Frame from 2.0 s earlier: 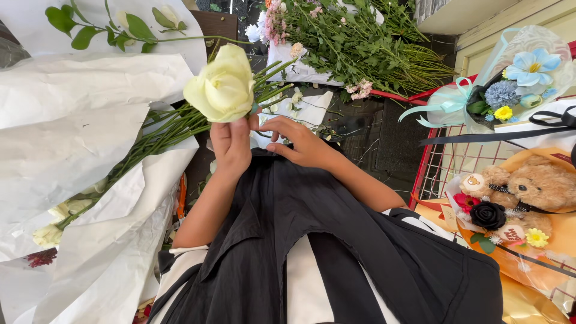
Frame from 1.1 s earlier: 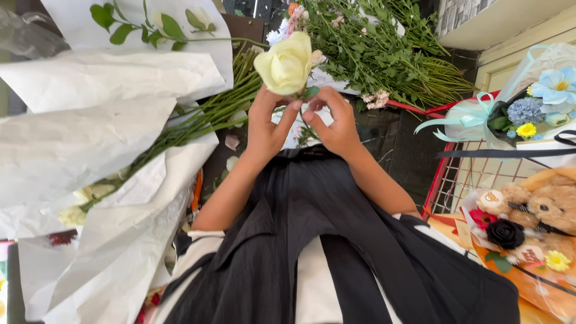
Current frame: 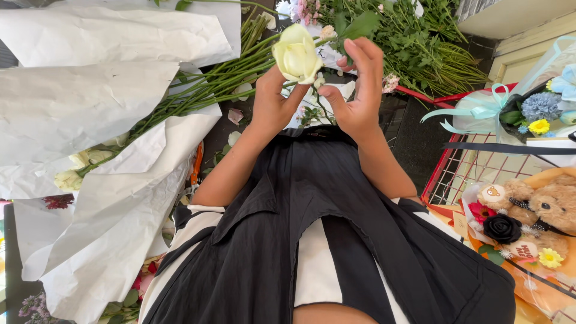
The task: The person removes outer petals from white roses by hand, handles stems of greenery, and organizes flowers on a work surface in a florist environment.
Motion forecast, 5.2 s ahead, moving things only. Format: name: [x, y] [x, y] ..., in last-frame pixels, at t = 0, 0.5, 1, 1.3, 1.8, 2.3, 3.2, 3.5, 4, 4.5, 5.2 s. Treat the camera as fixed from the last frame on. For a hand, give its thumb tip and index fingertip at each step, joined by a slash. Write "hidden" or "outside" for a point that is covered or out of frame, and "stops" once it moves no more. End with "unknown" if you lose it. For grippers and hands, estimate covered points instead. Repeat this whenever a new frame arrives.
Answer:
white rose with a single bloom: [297, 56] [309, 70] [302, 58] [314, 55] [318, 72] [310, 74] [316, 85] [322, 84] [306, 41] [309, 38] [311, 54]
left hand: [309, 79]/[308, 69] [304, 83]/[304, 87] [301, 74]/[313, 76] [305, 74]/[313, 69] [309, 86]/[312, 82] [298, 86]/[310, 71] [313, 87]/[317, 100] [317, 87]/[320, 102] [301, 64]/[307, 81] [307, 64]/[311, 50] [300, 69]/[309, 69]
right hand: [324, 88]/[346, 45] [319, 93]/[326, 92] [355, 67]/[361, 67] [337, 108]/[338, 73] [324, 93]/[352, 58] [310, 104]/[325, 94] [328, 90]/[336, 95] [338, 84]/[339, 85] [360, 60]/[370, 63] [323, 93]/[326, 72] [340, 80]/[352, 60]

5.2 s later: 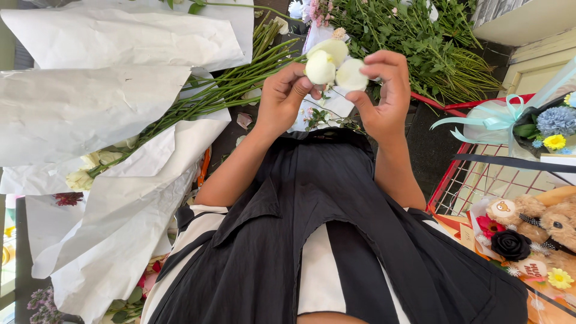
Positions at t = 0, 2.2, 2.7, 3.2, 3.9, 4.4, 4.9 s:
white rose with a single bloom: [322, 65] hidden hidden [115, 310] hidden hidden hidden
white wrapping paper sheet: [126, 212] [126, 212] [126, 212] [126, 212] [126, 212] [119, 209] [139, 209]
right hand: [351, 93]/[363, 72] [266, 156]/[261, 156] [274, 158]/[265, 161] [275, 150]/[268, 150] [285, 150]/[277, 149] [301, 116]/[294, 114] [207, 99]/[195, 90]

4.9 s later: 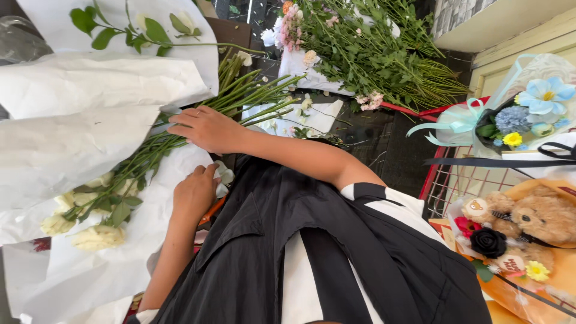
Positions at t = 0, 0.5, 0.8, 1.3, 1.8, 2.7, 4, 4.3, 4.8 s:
cream rose with a green side bud: [56, 224] [56, 224] [39, 236] [9, 241] outside [76, 38] [281, 21] [200, 70] [204, 94]
white wrapping paper sheet: [121, 252] [101, 259] [103, 257] [97, 259] [98, 260] [98, 270] stops
left hand: [218, 179]/[214, 168] [214, 180]/[211, 167] [212, 178]/[209, 165] [211, 178]/[207, 164] [201, 165]/[193, 156] [234, 137]/[240, 130] [291, 101]/[289, 93] [275, 107]/[269, 106] [271, 117]/[264, 119]
right hand: [184, 138]/[171, 130] [178, 154]/[173, 137] [160, 145]/[165, 138] [161, 144]/[162, 139] [157, 170]/[149, 165] [288, 103]/[274, 102] [457, 114]/[509, 77] [323, 117]/[345, 70] [363, 118]/[381, 100]

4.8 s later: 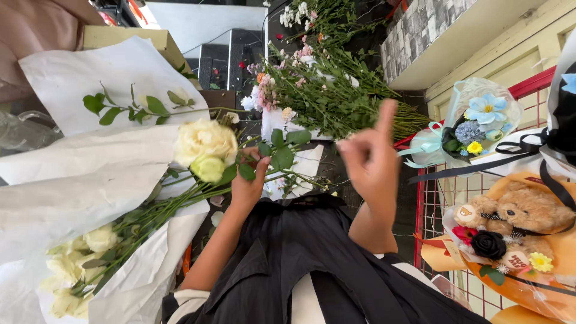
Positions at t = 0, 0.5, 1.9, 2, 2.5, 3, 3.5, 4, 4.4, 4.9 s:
cream rose with a green side bud: [205, 147] [219, 162] [257, 148] [258, 126] [253, 102] [142, 108] [321, 128] [354, 142] [362, 144] [342, 141]
left hand: [265, 158]/[259, 161] [282, 167]/[271, 167] [274, 155]/[276, 152] [277, 146]/[277, 143] [278, 115]/[276, 108] [244, 90]/[250, 97] [313, 134]/[312, 120] [341, 189]/[334, 135] [314, 148]/[313, 131] [325, 161]/[329, 131]
right hand: [343, 137]/[353, 121] [274, 191]/[267, 166] [283, 173]/[285, 157] [285, 173]/[289, 149] [309, 154]/[309, 140] [323, 159]/[322, 154] [314, 165]/[363, 111] [331, 150]/[363, 120] [336, 166]/[385, 119] [335, 165]/[365, 123]

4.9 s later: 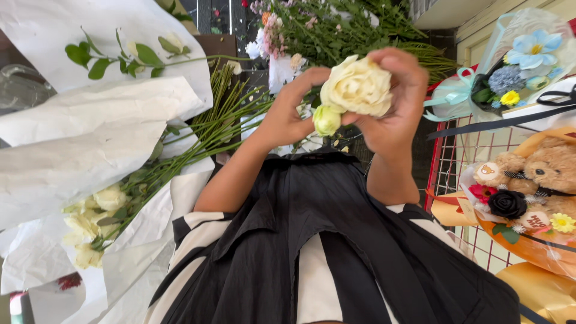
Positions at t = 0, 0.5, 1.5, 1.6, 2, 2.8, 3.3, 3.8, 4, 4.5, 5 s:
cream rose with a green side bud: [356, 88] [302, 88] [318, 110] [315, 109] [285, 83] [291, 87] [304, 60] [307, 70] [304, 68] [309, 73] [302, 72]
handful of white rose petals: hidden hidden hidden hidden hidden hidden [329, 94] [339, 106] stops
left hand: [335, 113]/[340, 76] [320, 103]/[312, 92] [313, 102]/[309, 104] [308, 101]/[310, 101] [307, 101]/[307, 96] [308, 111]/[303, 98] [309, 88]/[301, 64] [308, 81]/[301, 73] [306, 82]/[299, 77] [305, 83]/[297, 82] [310, 89]/[306, 88]
right hand: [346, 118]/[387, 63] [349, 113]/[362, 69] [345, 95]/[355, 73] [345, 92]/[357, 71] [324, 91]/[328, 67] [311, 82]/[303, 75] [328, 94]/[317, 93] [321, 91]/[325, 102] [316, 112]/[322, 98] [330, 100]/[334, 114] [320, 94]/[323, 108]

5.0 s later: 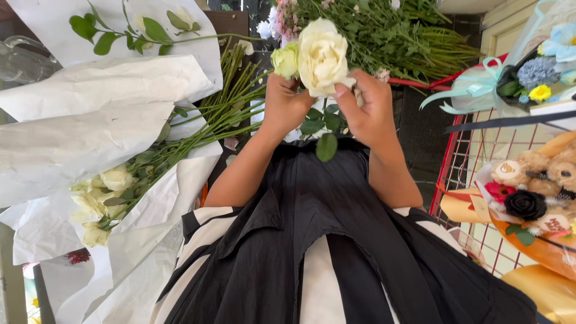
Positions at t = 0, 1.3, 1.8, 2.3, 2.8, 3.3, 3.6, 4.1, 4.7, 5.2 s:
cream rose with a green side bud: [321, 58] [318, 76] [335, 95] [348, 113] [302, 99] [299, 98] [293, 97] [304, 86] outside [357, 3]
handful of white rose petals: [357, 95] [344, 106] [357, 114] [391, 103] [425, 91] [433, 64] [403, 66] [394, 66] [386, 65] [385, 63]
left hand: [329, 77]/[324, 75] [310, 82]/[309, 79] [324, 97]/[316, 101] [328, 111]/[329, 109] [309, 112]/[311, 97] [307, 117]/[309, 99] [299, 110]/[301, 90] [305, 96]/[312, 71] [317, 30]/outside [328, 45]/[324, 40]
right hand: [339, 83]/[342, 98] [322, 100]/[330, 64] [335, 113]/[336, 75] [350, 123]/[341, 76] [422, 86]/[403, 83] [439, 40]/[450, 38] [410, 48]/[411, 43] [403, 45]/[399, 39] [356, 57]/[356, 48] [351, 44]/[369, 46]

